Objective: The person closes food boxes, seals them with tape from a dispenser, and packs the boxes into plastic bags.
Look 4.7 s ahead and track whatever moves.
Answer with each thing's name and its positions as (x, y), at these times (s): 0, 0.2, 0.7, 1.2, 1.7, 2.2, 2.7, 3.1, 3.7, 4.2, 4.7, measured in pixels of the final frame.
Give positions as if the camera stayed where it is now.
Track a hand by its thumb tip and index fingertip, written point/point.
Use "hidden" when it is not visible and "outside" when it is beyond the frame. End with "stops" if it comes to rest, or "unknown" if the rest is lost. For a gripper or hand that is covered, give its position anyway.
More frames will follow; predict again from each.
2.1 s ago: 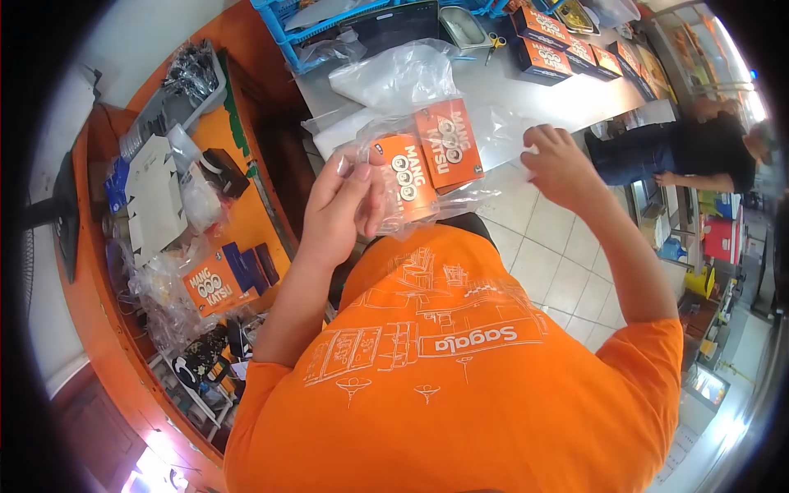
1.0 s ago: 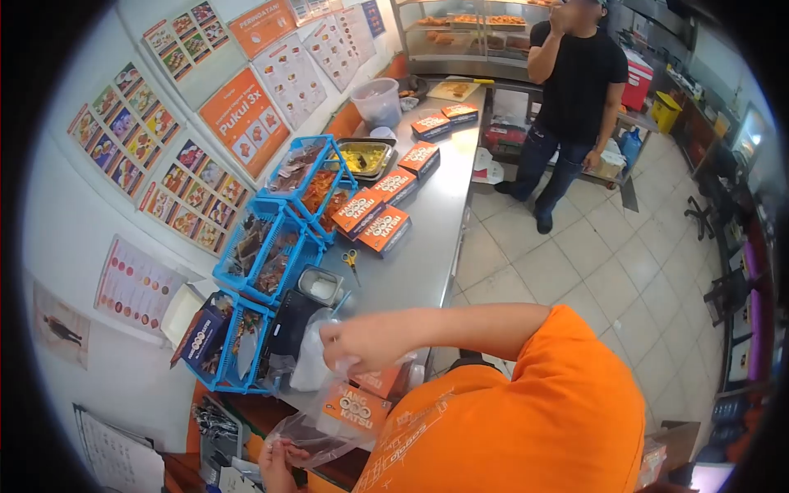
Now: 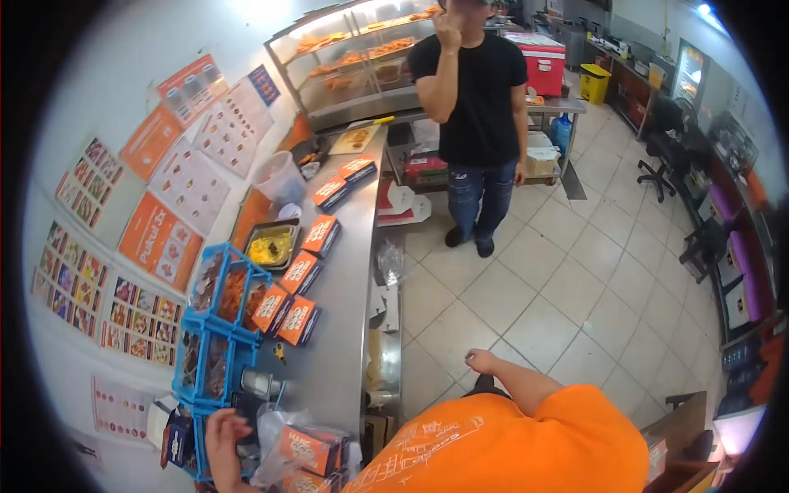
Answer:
clear plastic bag with food boxes: (306, 456) (306, 456) (306, 456) (306, 456) (306, 456) (306, 456) (306, 456) (314, 466) (312, 487) (328, 456) (323, 463)
orange and navy food box: (301, 272) (301, 272) (301, 272) (300, 284) (318, 295) (326, 302) (336, 296) (270, 438) (298, 491) (292, 491) (290, 484)
orange and navy food box: (297, 320) (297, 320) (297, 320) (297, 320) (297, 320) (297, 320) (297, 320) (297, 320) (297, 320) (297, 320) (292, 348)
left hand: (227, 424)/(231, 416) (303, 352)/(304, 344) (322, 285)/(313, 283) (327, 284)/(305, 278) (345, 299)/(328, 284) (365, 439)/(361, 438) outside outside outside outside outside
right hand: (466, 368)/(468, 365) (494, 345)/(495, 344) (571, 409)/(571, 416) (507, 290)/(512, 291) (506, 286)/(508, 288) (353, 278)/(347, 265) (346, 309)/(341, 280) (280, 453)/(270, 415) outside/(287, 477) (313, 470)/(300, 454) (259, 376)/(249, 368)

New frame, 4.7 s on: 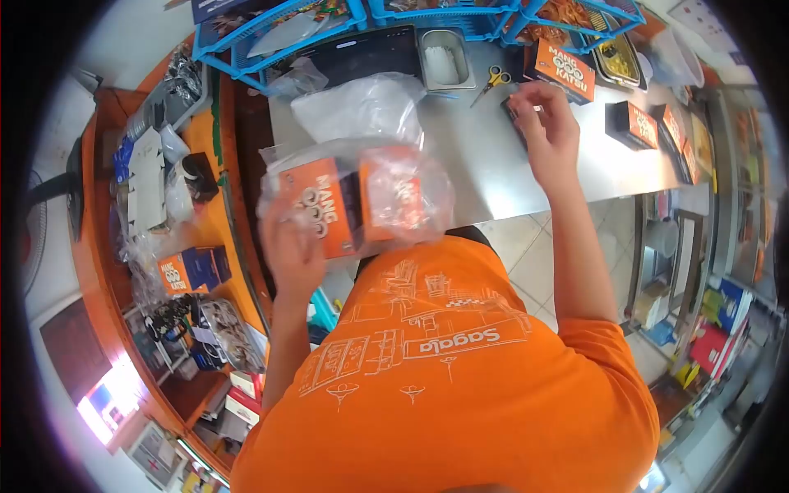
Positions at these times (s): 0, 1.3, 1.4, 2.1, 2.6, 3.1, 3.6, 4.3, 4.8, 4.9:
clear plastic bag with food boxes: (360, 200) (355, 204) (359, 203) (375, 194) (465, 153) (519, 170) (518, 156) (516, 141) (502, 145) (497, 152)
orange and navy food box: (317, 207) (257, 246) (246, 244) (265, 243) (431, 175) (533, 141) (513, 140) (502, 135) (497, 132) (496, 132)
orange and navy food box: (523, 113) (393, 241) (404, 223) (311, 232) (505, 172) (584, 139) (575, 141) hidden hidden hidden
orange and navy food box: (562, 69) (562, 69) (562, 69) (562, 69) (562, 69) (562, 69) (576, 76) (535, 141) (568, 149) (547, 147)
left hand: (309, 231)/(302, 225) (243, 261)/(243, 215) (252, 263)/(252, 216) (247, 253)/(250, 217) (335, 124)/(369, 46) (508, 167)/(480, 149) (479, 148)/(449, 110) (498, 200)/(499, 122) (499, 185)/(513, 140) (504, 187)/(515, 148)
right hand: (514, 114)/(520, 92) (398, 276)/(361, 204) (390, 250)/(388, 174) (494, 214)/(480, 201) (650, 115)/(669, 110) (614, 122)/(601, 74) (580, 86)/(569, 47) (478, 133)/(508, 100) (623, 149)/(601, 116) (623, 104)/(607, 86)

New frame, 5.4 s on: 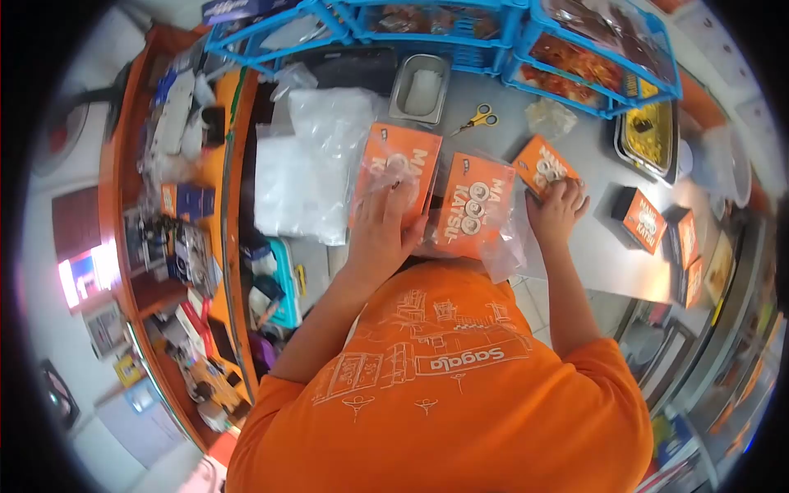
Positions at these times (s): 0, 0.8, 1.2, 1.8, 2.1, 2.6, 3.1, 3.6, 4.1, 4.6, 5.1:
clear plastic bag with food boxes: (438, 203) (331, 192) (341, 205) (419, 208) (421, 224) (429, 256) (421, 246) (401, 237) (424, 232) (420, 233) (413, 231)
orange and navy food box: (545, 169) (424, 239) (474, 253) (487, 191) (463, 213) (453, 269) (453, 250) (438, 250) (458, 239) (457, 241) (445, 239)
left hand: (416, 220)/(406, 183) (302, 208)/(312, 132) (320, 221)/(342, 142) (326, 246)/(330, 166) (321, 206)/(300, 165) (364, 241)/(360, 244) (355, 198)/(363, 205) (332, 181)/(331, 180) (363, 175)/(367, 157) (351, 178)/(365, 173) (394, 207)/(402, 219)
right hand: (528, 193)/(552, 169) (437, 256)/(443, 187) (463, 254)/(500, 193) (477, 191)/(537, 187) (536, 285)/(536, 273) (477, 310)/(465, 310) (461, 283)/(496, 201) (449, 310)/(508, 209) (493, 223)/(503, 205) (457, 229)/(473, 196) (457, 224)/(444, 227)

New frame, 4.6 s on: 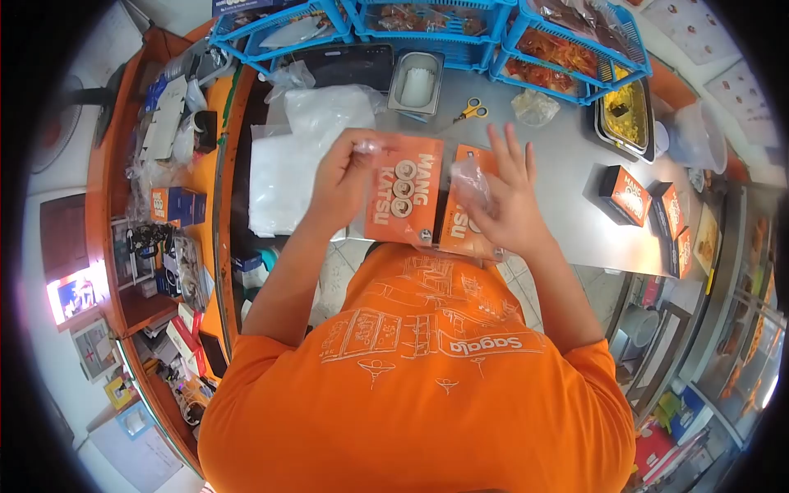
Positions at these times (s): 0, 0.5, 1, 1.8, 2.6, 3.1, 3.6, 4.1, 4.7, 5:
clear plastic bag with food boxes: (438, 200) (428, 202) (425, 190) (420, 174) (429, 189) (435, 185) (427, 175) (439, 184) stops
orange and navy food box: (475, 203) (463, 204) (468, 184) (458, 167) (461, 170) (463, 172) (467, 172) (473, 175) (475, 173) (478, 171)
left hand: (371, 145)/(383, 143) (410, 177)/(418, 189) (440, 199)/(448, 193) (451, 196)/(448, 199) (451, 183)/(460, 169) (430, 157)/(426, 156) (427, 171)/(418, 169) (434, 178)/(431, 164) (424, 179)/(420, 174) (426, 176)/(424, 168)
right hand: (470, 198)/(483, 164) (470, 192)/(458, 196) (437, 199)/(455, 140) (456, 198)/(465, 202) (456, 189)/(471, 190) (465, 216)/(474, 213) (435, 195)/(440, 187) (436, 203)/(445, 197) (439, 213)/(441, 200) (441, 200)/(445, 188)

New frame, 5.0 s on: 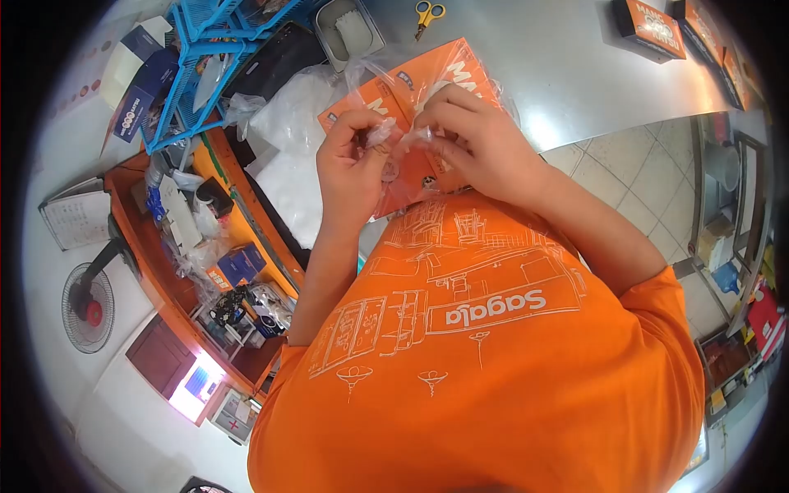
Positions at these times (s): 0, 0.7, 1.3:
left hand: (396, 130)/(388, 123) (381, 121)/(372, 122) (391, 134)/(384, 126)
right hand: (430, 145)/(425, 130) (422, 144)/(421, 130) (407, 138)/(414, 128)

